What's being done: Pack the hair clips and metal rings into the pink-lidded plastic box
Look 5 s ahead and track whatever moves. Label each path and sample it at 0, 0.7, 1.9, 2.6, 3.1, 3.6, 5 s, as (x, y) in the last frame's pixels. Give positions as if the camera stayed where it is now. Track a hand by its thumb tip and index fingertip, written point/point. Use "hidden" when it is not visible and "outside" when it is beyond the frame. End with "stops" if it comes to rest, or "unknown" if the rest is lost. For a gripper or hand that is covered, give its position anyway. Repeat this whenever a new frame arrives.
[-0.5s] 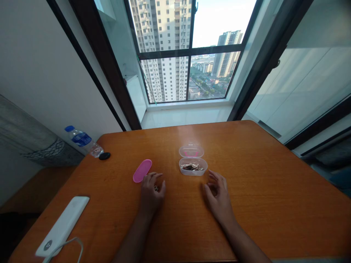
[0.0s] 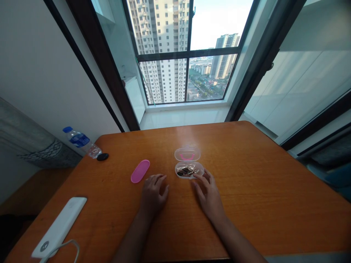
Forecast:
clear plastic box with hinged lid and pink handle: (189, 166) (181, 178) (161, 176) (157, 178) (173, 170) (185, 168) (189, 161)
bunch of metal rings and clips: (188, 171) (180, 182) hidden hidden hidden hidden hidden
left hand: (166, 186)/(167, 177) (168, 187)/(170, 176) (154, 181)/(154, 172) unknown
right hand: (196, 183)/(194, 176) (191, 196)/(184, 192) (168, 192)/(167, 176) (170, 188)/(164, 177) (184, 178)/(187, 167) (198, 165)/(193, 165) (203, 165)/(201, 160)

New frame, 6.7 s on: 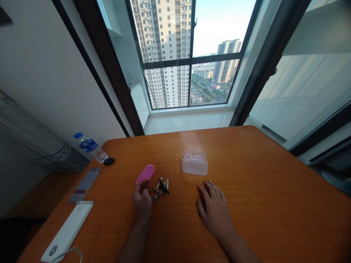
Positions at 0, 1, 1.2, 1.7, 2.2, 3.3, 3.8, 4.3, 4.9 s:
clear plastic box with hinged lid and pink handle: (195, 164) (195, 164) (193, 164) (167, 168) (167, 167) (167, 167) (167, 167) (178, 171) (190, 182)
left hand: (147, 188)/(148, 181) (146, 187)/(148, 185) (147, 187)/(148, 185) (148, 186)/(149, 184) (145, 189)/(147, 188) (147, 187)/(148, 184) (157, 173)/(153, 164) (176, 181)/(174, 175) (179, 198)/(175, 179)
right hand: (200, 199)/(198, 187) (203, 183)/(212, 166) (200, 173)/(201, 158) (176, 177)/(178, 158) (206, 215)/(202, 195) (208, 217)/(206, 197) (209, 218)/(206, 197) (210, 218)/(207, 196) (201, 195)/(197, 187)

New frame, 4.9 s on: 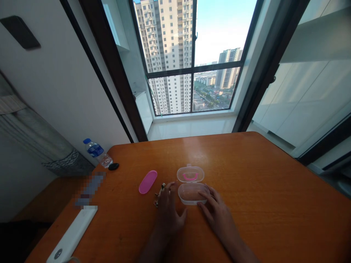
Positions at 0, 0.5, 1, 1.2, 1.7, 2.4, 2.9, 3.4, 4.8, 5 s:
clear plastic box with hinged lid and pink handle: (192, 188) (192, 188) (192, 185) (192, 183) (191, 178) stops
black snap hair clip: hidden hidden (157, 185) (152, 187) (142, 196) (140, 192) (142, 193) (143, 193) (180, 195) (180, 195)
black snap hair clip: (165, 195) (165, 195) (165, 195) (165, 195) (165, 195) (166, 196) (170, 194) (184, 207) (199, 196) (199, 196)
left hand: (181, 205)/(177, 185) (166, 194)/(160, 192) (154, 191)/(153, 192) (148, 193)/(146, 192) (140, 193)/(138, 189) (143, 193)/(140, 189) (144, 193)/(143, 190) (145, 193)/(143, 190) (183, 204)/(180, 200) (182, 204)/(180, 201)
right hand: (202, 202)/(199, 193) (201, 202)/(199, 195) (200, 195)/(198, 186) (199, 193)/(195, 181) (189, 197)/(180, 190) (172, 200)/(172, 200) (174, 198)/(173, 197) (188, 208)/(182, 203) (199, 205)/(197, 204) (199, 205)/(197, 204)

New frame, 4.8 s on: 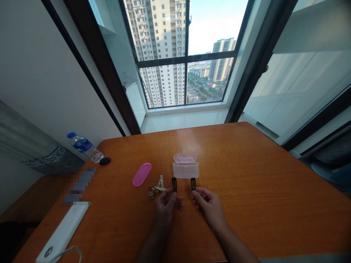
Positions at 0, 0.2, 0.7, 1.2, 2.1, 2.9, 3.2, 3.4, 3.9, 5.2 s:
black snap hair clip: (174, 185) (175, 185) (174, 184) (172, 183) (174, 185) (178, 189) (184, 190) (182, 189) (186, 182) (187, 177)
black snap hair clip: (193, 184) (193, 184) (192, 184) (197, 182) (196, 182) (193, 186) (186, 192) (185, 189) (189, 182) (188, 177)
left hand: (177, 193)/(175, 190) (177, 193)/(174, 190) (175, 192)/(175, 191) (172, 190)/(172, 190) (175, 192)/(173, 190) (181, 195)/(180, 196) (185, 200)/(185, 198) (185, 200)/(186, 198) (186, 201)/(185, 196) (181, 198)/(180, 188)
right hand: (193, 192)/(191, 192) (193, 192)/(191, 192) (194, 192)/(191, 190) (199, 187)/(196, 186) (198, 190)/(196, 189) (194, 193)/(194, 193) (188, 200)/(187, 197) (187, 199)/(185, 195) (189, 188)/(190, 190) (191, 183)/(190, 185)

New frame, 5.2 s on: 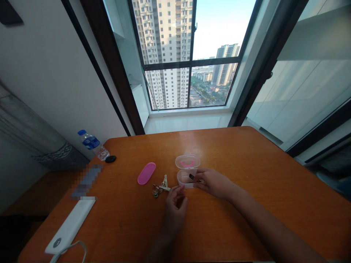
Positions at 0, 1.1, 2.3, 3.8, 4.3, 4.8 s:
black snap hair clip: (192, 177) (189, 170) stops
black snap hair clip: (193, 178) (191, 171) stops
silver metal hair clip: (166, 180) (166, 180) hidden (179, 186) (182, 189) (183, 190)
silver metal hair clip: (166, 188) (166, 188) (166, 188) (196, 190) (198, 189) (196, 192)
left hand: (186, 198)/(185, 188) (184, 199)/(188, 197) (167, 175)/(162, 180) (181, 188)/(178, 183) (184, 192)/(182, 190) (184, 191)/(185, 192)
right hand: (196, 183)/(195, 185) (197, 188)/(188, 181) (199, 207)/(196, 191) (201, 188)/(197, 184) (197, 192)/(196, 182) (197, 194)/(193, 188)

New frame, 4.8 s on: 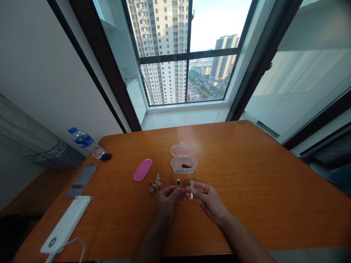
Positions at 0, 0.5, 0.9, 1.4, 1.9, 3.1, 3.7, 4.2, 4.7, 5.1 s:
silver metal hair clip: (179, 186) (179, 184) (180, 185) (181, 184) (183, 186) (181, 164) stops
silver metal hair clip: (192, 188) (192, 187) (194, 187) (190, 185) (186, 186) (182, 165) stops
small metal hair clip: (158, 179) (158, 179) (158, 179) (158, 179) (158, 179) (158, 179) (158, 179) (148, 181) (138, 183) (140, 193)
left hand: (180, 188)/(181, 188) (179, 190)/(178, 189) (181, 193)/(178, 186) (184, 191)/(182, 188) (187, 195)/(184, 194) (185, 194)/(180, 191) (163, 179)/(163, 177) (158, 173)/(157, 174) (137, 181)/(135, 179) (135, 192)/(134, 188)
right hand: (193, 190)/(190, 184) (193, 189)/(191, 183) (192, 189)/(191, 183) (191, 189)/(189, 185) (186, 193)/(185, 189) (184, 162)/(183, 163) (189, 190)/(185, 189) (190, 192)/(184, 193) (162, 192)/(161, 186) (155, 187)/(157, 185)

